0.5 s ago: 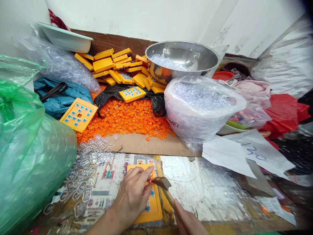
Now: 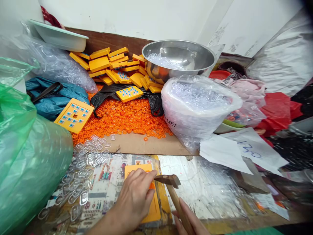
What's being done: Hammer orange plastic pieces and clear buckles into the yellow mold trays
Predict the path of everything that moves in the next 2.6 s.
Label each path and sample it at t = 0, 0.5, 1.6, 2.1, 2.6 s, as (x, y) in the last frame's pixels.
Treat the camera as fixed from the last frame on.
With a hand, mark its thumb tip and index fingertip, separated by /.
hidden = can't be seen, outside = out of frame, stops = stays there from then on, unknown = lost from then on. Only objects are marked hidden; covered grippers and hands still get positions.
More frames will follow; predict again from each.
wooden-handled hammer: hidden (173, 180) hidden hidden (163, 182)
orange plastic piece: hidden hidden (147, 181) (148, 179) (149, 174)
left hand: (149, 187)/(158, 174) (156, 194)/(163, 178) (148, 181)/(150, 163) (146, 180)/(149, 165) (139, 151)/(141, 145)

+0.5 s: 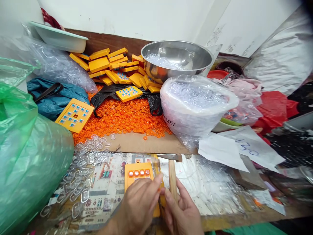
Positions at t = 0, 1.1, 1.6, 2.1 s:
wooden-handled hammer: (172, 178) hidden hidden (162, 180)
orange plastic piece: hidden (147, 179) (147, 177) (148, 172)
left hand: (155, 191)/(161, 175) (147, 179)/(149, 161) (146, 177)/(148, 163) (138, 149)/(140, 144)

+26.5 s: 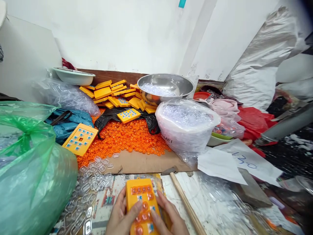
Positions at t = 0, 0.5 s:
left hand: (137, 198)/(132, 185) (141, 199)/(138, 189)
right hand: (152, 211)/(154, 193) (217, 216)/(208, 212)

